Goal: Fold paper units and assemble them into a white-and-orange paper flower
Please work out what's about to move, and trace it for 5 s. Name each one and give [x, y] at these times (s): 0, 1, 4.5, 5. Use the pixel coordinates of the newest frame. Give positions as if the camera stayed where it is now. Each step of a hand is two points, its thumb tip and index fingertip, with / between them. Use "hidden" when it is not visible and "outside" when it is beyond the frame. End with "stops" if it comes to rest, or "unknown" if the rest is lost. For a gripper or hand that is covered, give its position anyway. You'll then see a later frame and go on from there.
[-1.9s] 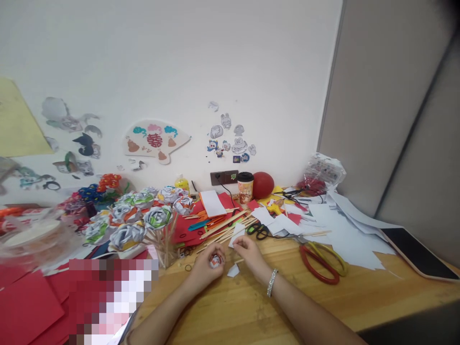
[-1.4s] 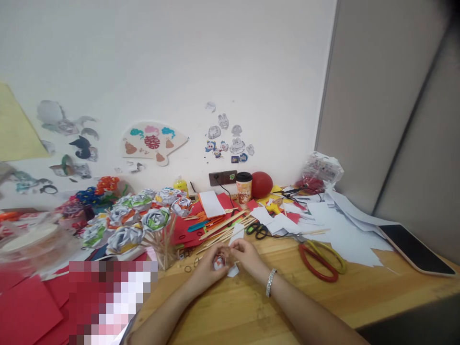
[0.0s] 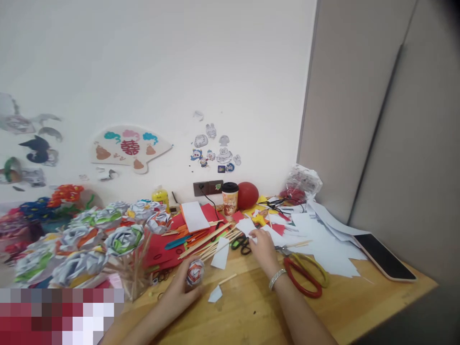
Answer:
yellow hot glue gun: [259, 218] [257, 210] [220, 259] [223, 261]
right hand: [252, 239]/[247, 236] [262, 216]/[263, 210] [219, 266]/[220, 269] unknown

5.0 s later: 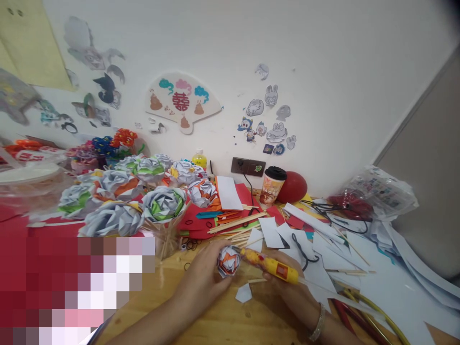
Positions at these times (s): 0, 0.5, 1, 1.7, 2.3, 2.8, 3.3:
yellow hot glue gun: [271, 270] [270, 270] [269, 271] [267, 271] [268, 266] [273, 262] [274, 260]

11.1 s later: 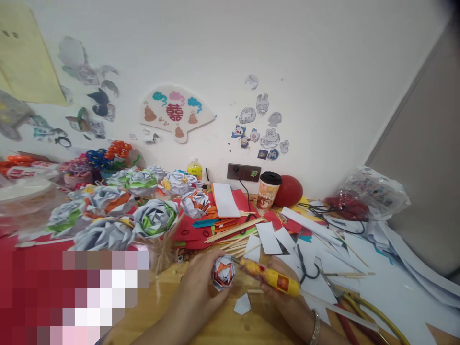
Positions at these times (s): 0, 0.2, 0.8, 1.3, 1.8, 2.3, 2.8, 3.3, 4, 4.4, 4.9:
white-and-orange paper flower: [223, 272] [223, 272] [225, 277] [225, 285] [227, 285] [227, 286] [226, 287] [225, 284] [229, 294] [231, 304] [231, 301]
yellow hot glue gun: hidden hidden [262, 262] [273, 268] stops
left hand: [221, 280]/[226, 254] [220, 279]/[226, 255] [223, 289]/[230, 260] [233, 295]/[235, 274] [234, 297]/[235, 273] [236, 298]/[235, 278] [236, 297]/[232, 283] [236, 292]/[233, 277] [239, 306]/[237, 287] [237, 323]/[240, 300] [239, 314]/[238, 293]

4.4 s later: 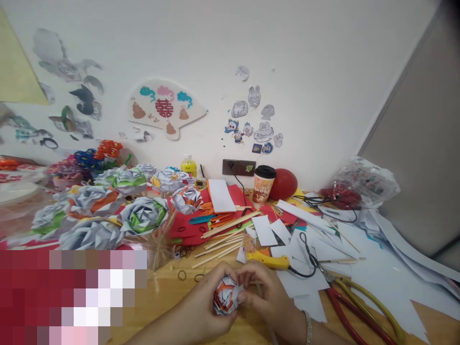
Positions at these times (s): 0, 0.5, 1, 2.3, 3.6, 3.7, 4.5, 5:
white-and-orange paper flower: [226, 295] [226, 292] [226, 294] [225, 294] [224, 275] [224, 275] [231, 285] [233, 280]
left hand: [233, 312]/[236, 291] [235, 304]/[233, 284] [236, 306]/[234, 287] [235, 304]/[232, 289] [231, 287]/[234, 251] [230, 287]/[233, 251] [237, 305]/[242, 260] [238, 302]/[239, 266]
right hand: [238, 297]/[236, 282] [238, 295]/[236, 286] [238, 298]/[237, 289] [236, 298]/[234, 287] [240, 293]/[229, 273] [240, 296]/[229, 275] [246, 287]/[247, 284] [246, 290]/[239, 273]

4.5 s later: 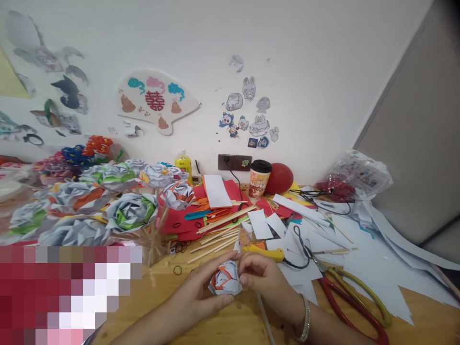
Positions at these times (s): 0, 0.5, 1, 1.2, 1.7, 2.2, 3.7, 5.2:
white-and-orange paper flower: [226, 279] [227, 274] [222, 283] [218, 278] [218, 280] [218, 279] [227, 292] [231, 295]
left hand: [231, 298]/[236, 254] [232, 295]/[233, 260] [232, 290]/[235, 275] [227, 284]/[233, 268] [224, 285]/[230, 265] [222, 284]/[223, 260] [225, 295]/[240, 283] [230, 301]/[245, 284]
right hand: [240, 281]/[241, 277] [240, 283]/[234, 267] [230, 287]/[232, 279] [238, 273]/[230, 268] [237, 280]/[225, 273] [239, 281]/[228, 273] [232, 278]/[237, 275] [233, 269]/[236, 265]

